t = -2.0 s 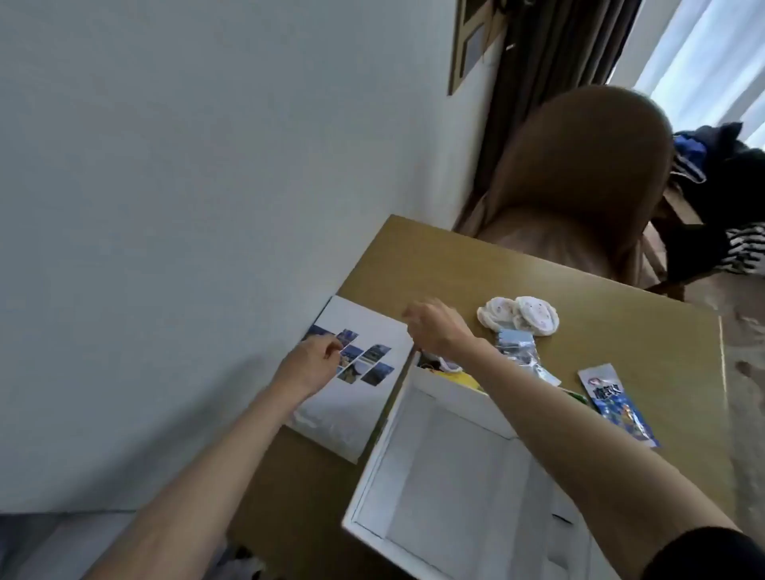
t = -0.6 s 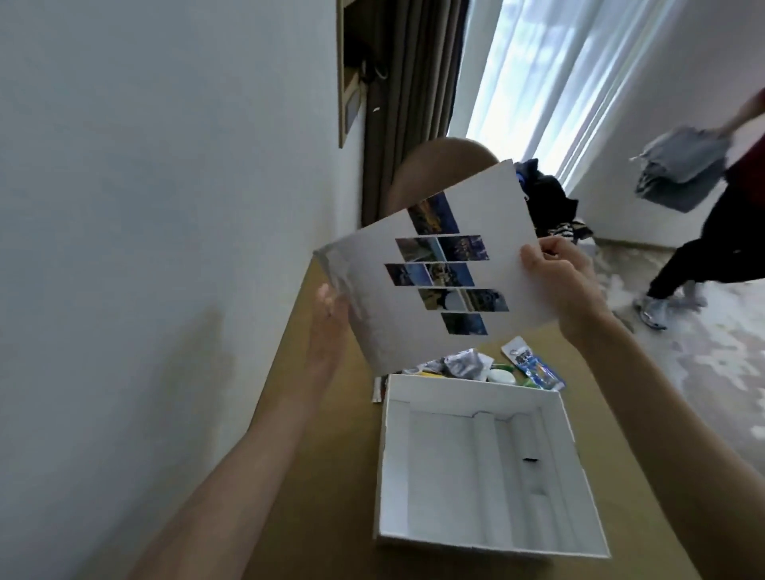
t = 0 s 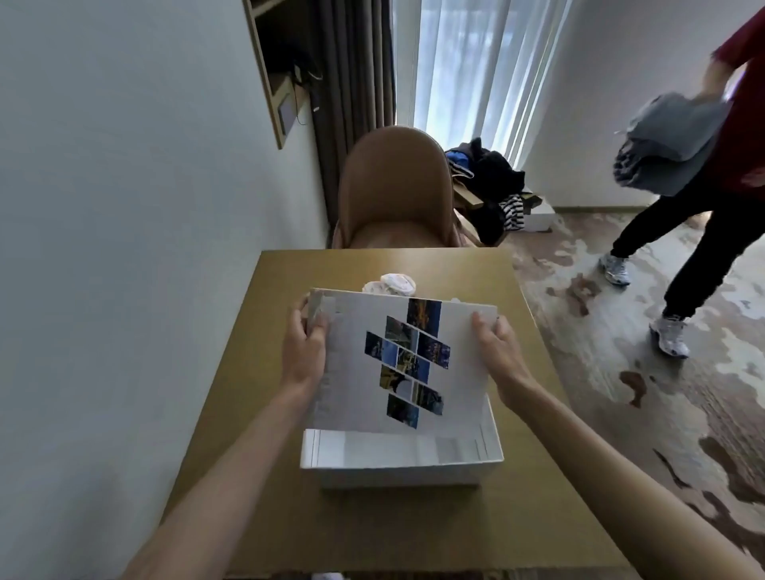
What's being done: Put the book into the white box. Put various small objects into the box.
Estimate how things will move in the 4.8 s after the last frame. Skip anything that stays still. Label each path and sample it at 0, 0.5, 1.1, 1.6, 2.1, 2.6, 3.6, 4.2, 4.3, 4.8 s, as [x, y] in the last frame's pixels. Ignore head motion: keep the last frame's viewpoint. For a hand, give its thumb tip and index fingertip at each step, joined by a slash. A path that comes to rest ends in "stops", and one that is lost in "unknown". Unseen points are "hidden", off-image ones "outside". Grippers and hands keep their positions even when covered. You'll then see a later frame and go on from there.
white book with photo collage cover: [403, 362] [402, 387] [404, 407] [398, 410] [402, 415] stops
blue snack packet: [461, 317] [461, 317] [461, 317] [461, 317] [461, 317] [461, 317] [502, 320] [534, 335] [535, 324] [423, 325]
green Lipton tea packet: hidden hidden hidden hidden hidden [451, 348] [451, 348] [461, 348] [469, 330] [356, 351]
left hand: [324, 305]/[319, 295] [334, 325]/[327, 304] [330, 361]/[336, 350] [340, 366]/[344, 353] [359, 396]/[366, 385] [386, 340]/[397, 338] [465, 330]/[464, 323] [472, 343]/[467, 337] [478, 324]/[475, 320] [366, 338]/[362, 322]
right hand: [476, 312]/[472, 324] [477, 324]/[474, 338] [462, 346]/[460, 350] [446, 374]/[448, 352] [423, 402]/[421, 376] [438, 310]/[433, 310] [506, 329]/[510, 331] [536, 341]/[537, 340] [533, 331]/[537, 332] [432, 340]/[432, 330]

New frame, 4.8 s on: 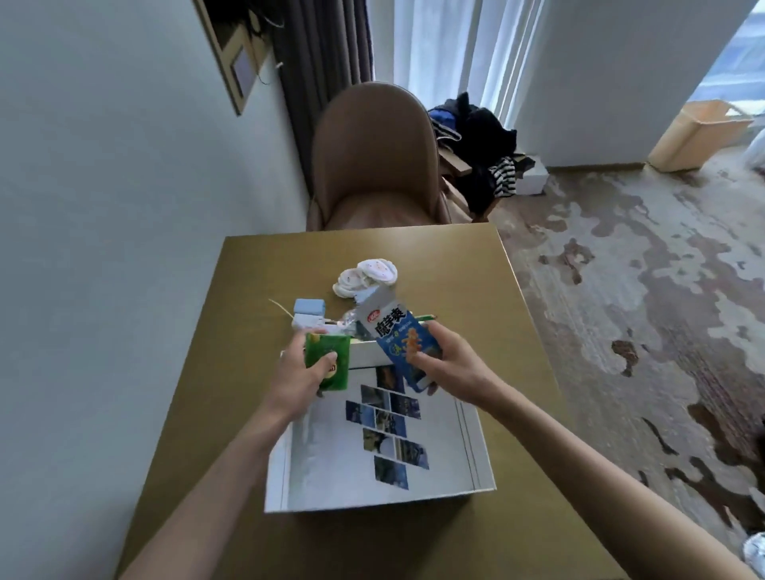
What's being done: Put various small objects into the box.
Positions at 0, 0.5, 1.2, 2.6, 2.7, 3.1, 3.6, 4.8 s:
blue snack packet: [398, 336] [336, 394] [340, 388] stops
green Lipton tea packet: [326, 361] [266, 393] [341, 405] [324, 479] stops
black power adapter in clear bag: [376, 320] [376, 320] [376, 320] [376, 320] [376, 320] [376, 320] [372, 329] [400, 339]
white charger: [307, 322] [307, 322] [307, 322] [307, 322] [307, 322] [307, 322] [312, 323] [263, 320]
left hand: [333, 352]/[328, 332] [256, 390]/[257, 375] [341, 400]/[338, 394] [298, 385]/[300, 383] [302, 370]/[305, 364] [281, 312]/[291, 321] [292, 313]/[309, 277] [257, 328]/[250, 283]
right hand: [409, 353]/[409, 341] [346, 400]/[347, 379] [384, 389]/[381, 382] [362, 392]/[359, 389] [382, 354]/[378, 352] [382, 320]/[371, 303] [377, 342]/[360, 310] [395, 336]/[401, 317]

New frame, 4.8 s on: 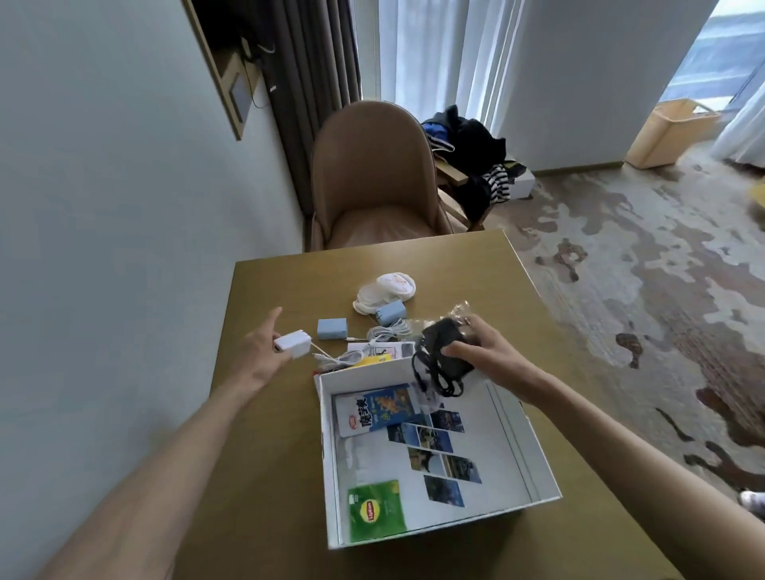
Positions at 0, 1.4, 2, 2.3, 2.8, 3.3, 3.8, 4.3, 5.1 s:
black power adapter in clear bag: [442, 352] [454, 400] stops
white charger: [293, 344] [436, 447] [512, 479] stops
light blue charger: [332, 328] [332, 328] [332, 328] [332, 328] [332, 328] [340, 325] [335, 305] [435, 414] [472, 493]
light blue charger: [390, 312] [390, 312] [390, 312] [390, 312] [390, 312] [383, 316] [384, 295] [482, 366] [504, 417]
left hand: [291, 353]/[279, 308] [430, 458]/[422, 445] [513, 490]/[515, 467] [478, 439]/[481, 429] [329, 339]/[336, 340] [338, 330]/[340, 308] [346, 299]/[336, 295] [452, 429]/[437, 402] [471, 480]/[480, 475]
right hand: [443, 350]/[443, 330] [479, 438]/[450, 422] [524, 432]/[513, 407] [515, 399]/[505, 380] [407, 324]/[398, 312] [399, 316]/[385, 300] [395, 296]/[394, 285] [485, 371]/[485, 352] [504, 425]/[508, 402]

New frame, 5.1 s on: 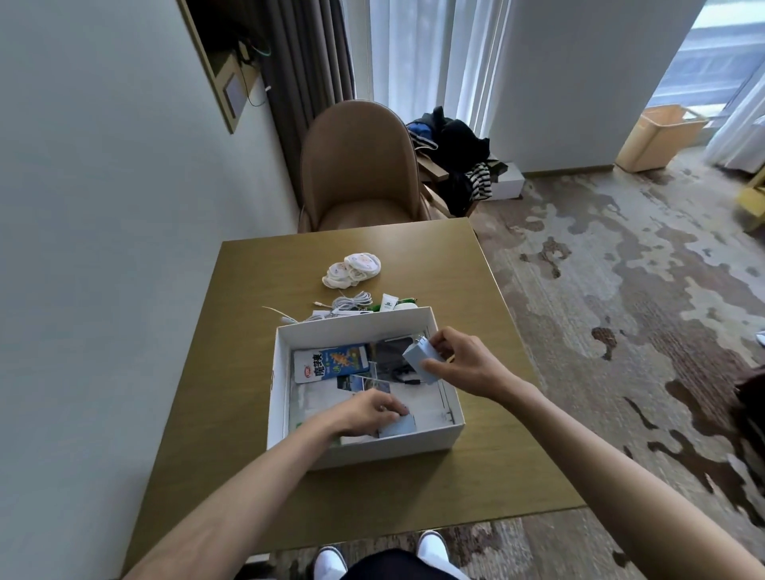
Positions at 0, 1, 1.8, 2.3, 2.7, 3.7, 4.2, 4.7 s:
light blue charger: [422, 359] [351, 438] [359, 437] stops
yellow Lipton tea packet: [326, 323] [326, 323] [326, 323] [314, 331] [311, 328] [313, 425] [313, 434] [313, 434]
small white tube with red cap: [279, 347] [279, 347] [279, 347] [280, 347] [273, 352] [281, 360] [307, 366] [316, 372]
left hand: [396, 414]/[406, 412] [281, 374]/[294, 374] [262, 330]/[266, 332] [281, 338]/[273, 350] [278, 345]/[267, 355] [282, 364]/[279, 359] [315, 369]/[306, 365] [328, 358]/[329, 358]
right hand: [420, 364]/[427, 346] [355, 437]/[353, 425] [336, 295]/[333, 295] [324, 332]/[334, 323] [324, 330]/[327, 326] [318, 407]/[306, 405] [357, 388]/[354, 383] [378, 326]/[375, 323]

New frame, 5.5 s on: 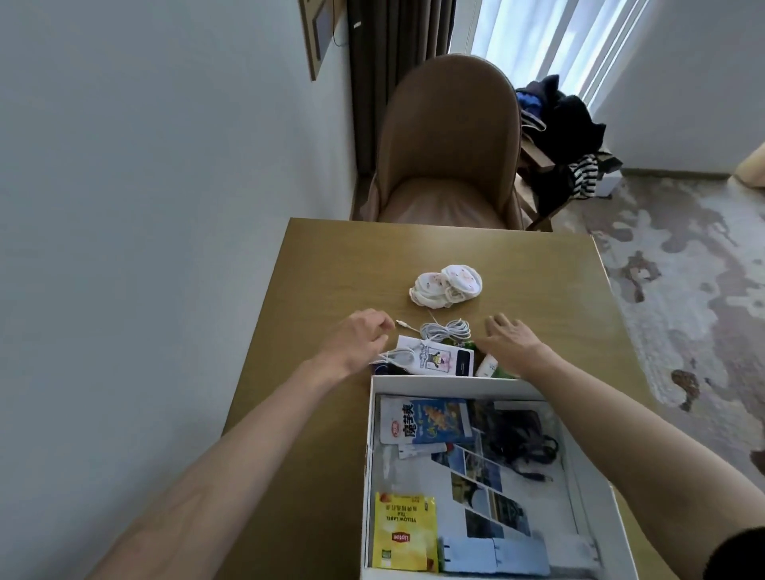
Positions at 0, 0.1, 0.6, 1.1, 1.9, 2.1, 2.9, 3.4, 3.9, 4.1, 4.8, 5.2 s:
white tube with black cap: [486, 366] [490, 365] [493, 329] [510, 417] [478, 471] [447, 461] [419, 461] stops
coiled white cable: [394, 356] [397, 354] [395, 350] [419, 367] [431, 413] [433, 419] [416, 426] stops
coiled white cable: [445, 330] [445, 330] [445, 330] [445, 330] [445, 330] [445, 330] [445, 330] [437, 330] [464, 306] [500, 295] [486, 368] [412, 406]
white power bank with cartoon print: [434, 359] [434, 359] [434, 359] [434, 359] [434, 359] [434, 359] [434, 359] [435, 359] [435, 359] [437, 360] [432, 345] [378, 336]
left hand: [386, 332]/[393, 327] [392, 339]/[395, 329] [393, 357]/[381, 357] [421, 390]/[420, 369] [424, 414]/[424, 400] [430, 427]/[432, 396] [378, 353]/[388, 345] [407, 338]/[409, 332] [410, 348]/[419, 334] [422, 365]/[430, 338] [418, 352]/[417, 340] [372, 362]/[356, 336]
right hand: [501, 350]/[479, 339] [505, 351]/[483, 339] [489, 346]/[497, 332] [507, 434]/[512, 422] [487, 487]/[487, 459] [464, 475]/[458, 451] [498, 348]/[496, 349] [456, 332]/[444, 320] [473, 310]/[471, 310] [504, 311]/[502, 307] [499, 394]/[495, 387] [426, 407]/[427, 402]

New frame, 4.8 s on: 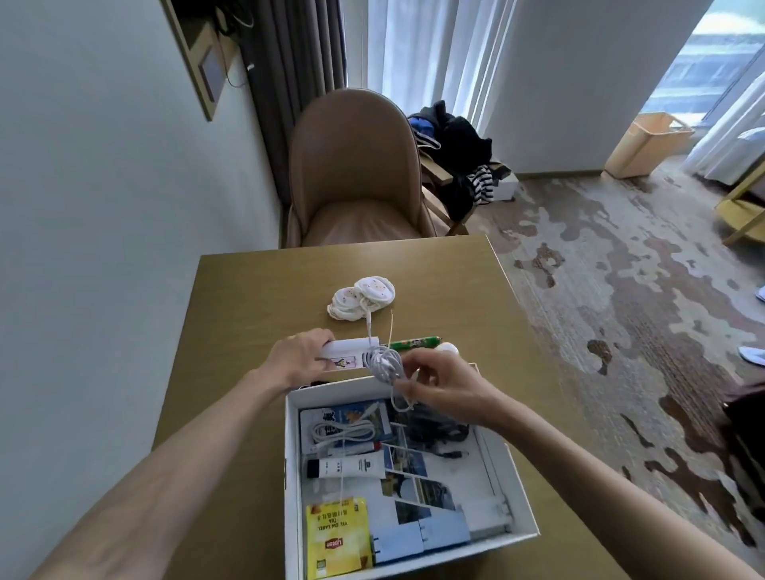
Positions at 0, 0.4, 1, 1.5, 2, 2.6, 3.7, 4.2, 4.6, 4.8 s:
coiled white cable: [384, 364] [330, 414] [336, 412] stops
white power bank with cartoon print: [348, 354] [278, 353] [371, 445] [443, 479] stops
green wrapped snack stick: [414, 343] [414, 343] [414, 343] [414, 343] [414, 343] [414, 343] [414, 338] [324, 427] [325, 453] [346, 452]
white oval earbud case: [446, 349] [446, 349] [446, 349] [446, 349] [446, 349] [443, 355] [478, 347] [393, 479] [372, 515] [376, 510]
left hand: [334, 363]/[332, 351] [273, 378]/[255, 356] [365, 483]/[350, 460] [444, 491]/[439, 456] [425, 444]/[431, 436] [371, 338]/[382, 341] [391, 340]/[392, 334] [305, 470]/[307, 443] [299, 499]/[304, 472] [315, 490]/[322, 459]
right hand: [394, 383]/[390, 378] [339, 412]/[342, 407] [434, 412]/[426, 414] [501, 422]/[493, 404] [476, 422]/[464, 407] [453, 356]/[433, 350] [475, 370]/[471, 329] [383, 514]/[365, 465] [368, 514]/[369, 498] [385, 456]/[380, 455]

